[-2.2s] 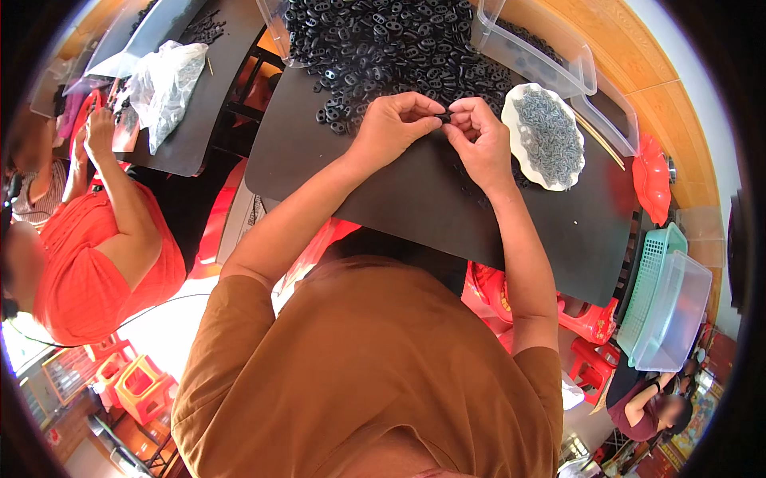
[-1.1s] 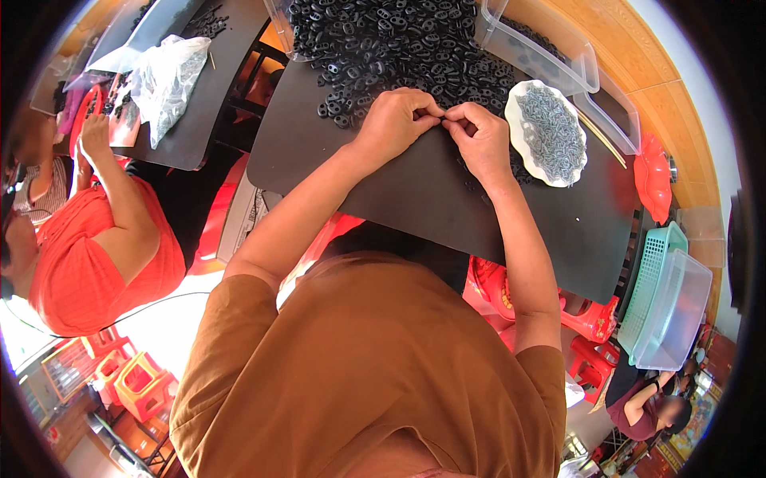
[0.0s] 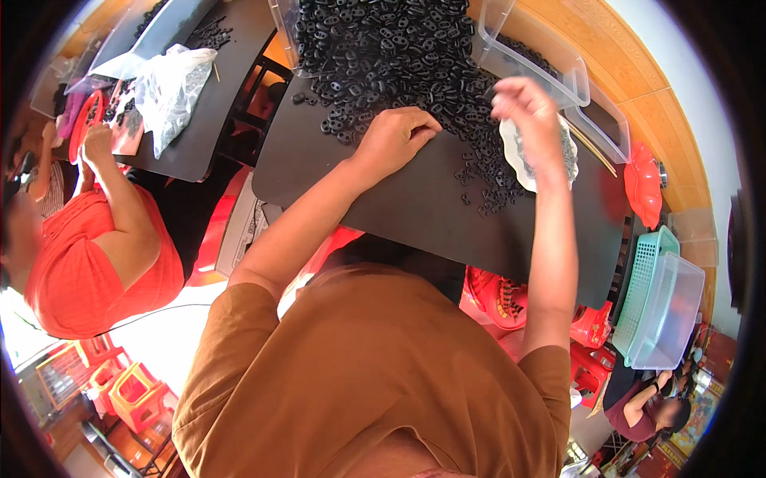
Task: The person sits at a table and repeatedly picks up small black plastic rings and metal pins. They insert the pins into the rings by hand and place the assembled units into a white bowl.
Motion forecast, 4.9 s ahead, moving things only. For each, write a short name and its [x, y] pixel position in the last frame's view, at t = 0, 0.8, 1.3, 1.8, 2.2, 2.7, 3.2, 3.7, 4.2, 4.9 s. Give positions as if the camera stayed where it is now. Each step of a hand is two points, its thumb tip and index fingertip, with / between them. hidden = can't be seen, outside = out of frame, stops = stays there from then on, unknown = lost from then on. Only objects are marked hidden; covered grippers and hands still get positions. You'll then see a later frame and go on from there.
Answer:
small black plastic insert: hidden hidden hidden hidden hidden [329, 104] [413, 122] [470, 116] [488, 118] [565, 115]
left hand: [432, 131]/[436, 127] [311, 110]/[315, 87] [319, 118]/[323, 101] [328, 117]/[327, 108] [335, 116]/[333, 113] [320, 104]/[321, 101] [403, 115]/[409, 119] [466, 113]/[467, 120] [487, 114]/[483, 121] [521, 150]/[520, 149]
right hand: [498, 100]/[497, 89] [521, 112]/[520, 103] [522, 125]/[519, 118] [539, 128]/[538, 119] [532, 134]/[536, 127] [542, 147]/[544, 136] [540, 147]/[543, 146] [542, 147]/[544, 143] [488, 125]/[488, 112] [567, 117]/[569, 110]

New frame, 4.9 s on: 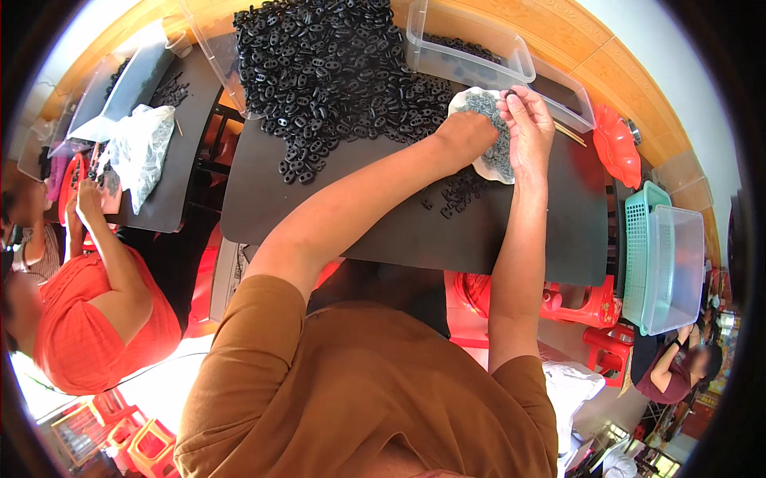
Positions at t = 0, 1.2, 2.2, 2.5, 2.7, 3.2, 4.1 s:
small black plastic insert: [509, 94] [463, 108] [467, 110] [453, 112] [457, 112] [448, 113] [431, 126]
small metal pin: hidden [460, 108] [454, 112] [447, 112] [450, 111] [428, 115] [427, 125]
left hand: [477, 144]/[477, 143] [460, 106]/[460, 108] [451, 106]/[449, 108] [439, 104]/[440, 105] [445, 106]/[444, 107] [424, 115]/[425, 113] [421, 126]/[424, 114]
right hand: [511, 96]/[512, 89] [469, 110]/[464, 105] [471, 110]/[469, 102] [455, 117]/[453, 103] [460, 116]/[459, 103] [452, 113]/[451, 108] [434, 130]/[438, 124]

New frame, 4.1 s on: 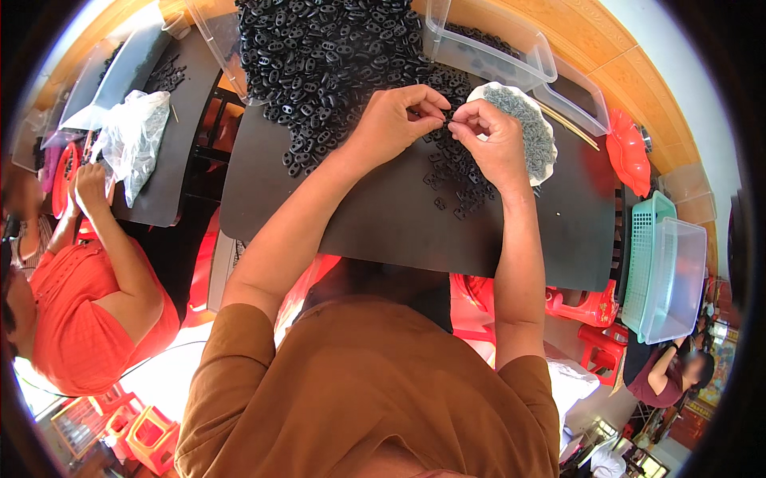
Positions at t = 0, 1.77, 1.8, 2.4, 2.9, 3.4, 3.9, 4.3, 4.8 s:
small black plastic insert: [449, 121] [453, 105] [451, 105] [450, 110] [451, 106] [428, 114] [429, 115] [416, 127] [376, 171]
black oval plastic ring: hidden hidden hidden hidden hidden hidden [270, 125] [272, 142] [360, 164]
left hand: [439, 120]/[442, 107] [440, 102]/[444, 97] [439, 100]/[444, 95] [441, 106]/[444, 109] [442, 106]/[442, 104] [258, 124]/[259, 111] [266, 135]/[265, 123] [275, 146]/[270, 139] [356, 168]/[359, 155]
right hand: [452, 126]/[456, 120] [458, 109]/[459, 105] [459, 109]/[460, 105] [454, 111]/[456, 110] [454, 109]/[455, 103] [434, 116]/[433, 110] [435, 117]/[434, 111] [422, 130]/[420, 125] [390, 173]/[387, 171]

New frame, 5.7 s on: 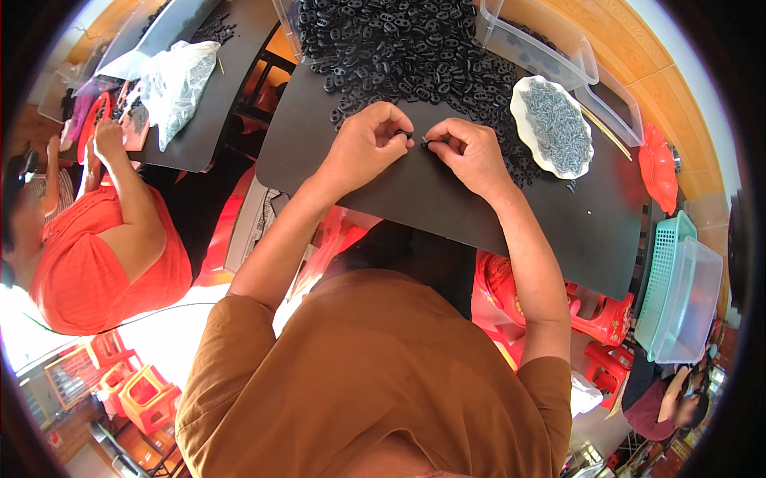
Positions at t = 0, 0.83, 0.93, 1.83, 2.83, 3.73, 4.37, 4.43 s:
black oval plastic ring: [405, 135] [410, 125] [410, 122] [414, 130] [420, 140] [423, 141] stops
left hand: [401, 136]/[405, 130] [409, 123]/[420, 119] [405, 118]/[417, 112] [406, 134]/[410, 121] [414, 141]/[418, 132] [414, 143]/[419, 134] stops

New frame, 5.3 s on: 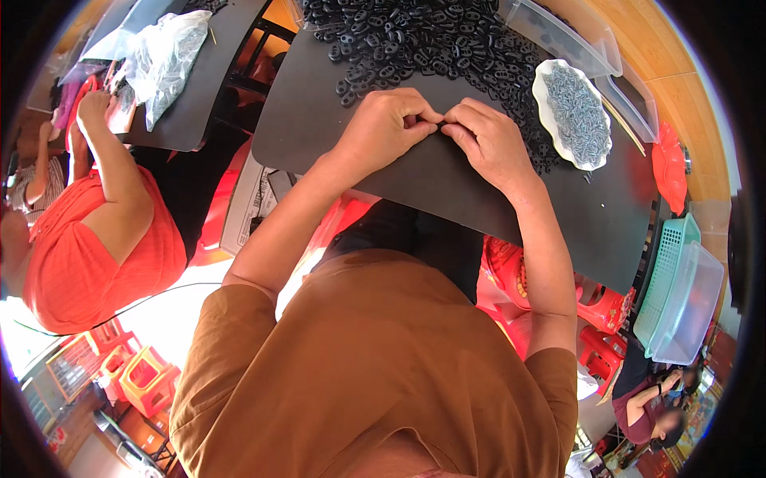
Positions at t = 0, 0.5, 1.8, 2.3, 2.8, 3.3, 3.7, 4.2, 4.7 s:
small black plastic insert: [440, 123] [441, 124] [441, 127] [439, 131] [457, 119] [579, 9] hidden hidden hidden
black oval plastic ring: [439, 123] [440, 124] [440, 127] [438, 131] [454, 119] [579, 9] hidden hidden hidden
left hand: [429, 125]/[434, 118] [430, 125]/[434, 119] [432, 128]/[431, 124] [429, 129]/[429, 126] [434, 122]/[443, 112] [302, 61]/[290, 34] [319, 58]/[311, 33] [348, 73]/[357, 48] [313, 75]/[316, 59]
right hand: [448, 127]/[454, 123] [447, 129]/[453, 128] [445, 130]/[457, 133] [445, 133]/[454, 136] [463, 125]/[469, 124] [593, 19]/[593, 12] [556, 90]/[558, 77] [566, 124]/[565, 114] [576, 117]/[571, 112]

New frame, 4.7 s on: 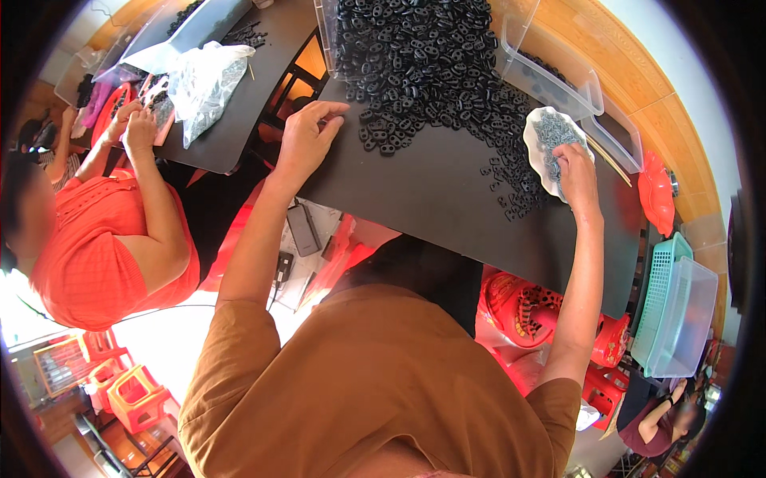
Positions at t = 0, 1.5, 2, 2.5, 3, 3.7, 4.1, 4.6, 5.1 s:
left hand: [340, 120]/[343, 106] [562, 148]/[564, 142] [550, 143]/[549, 137] [483, 172]/[485, 161] [478, 143]/[481, 137] stops
right hand: [563, 158]/[559, 154] [572, 149]/[570, 146] [572, 150]/[573, 150] [567, 148]/[569, 145] [502, 130]/[501, 126] [492, 142]/[495, 137] stops

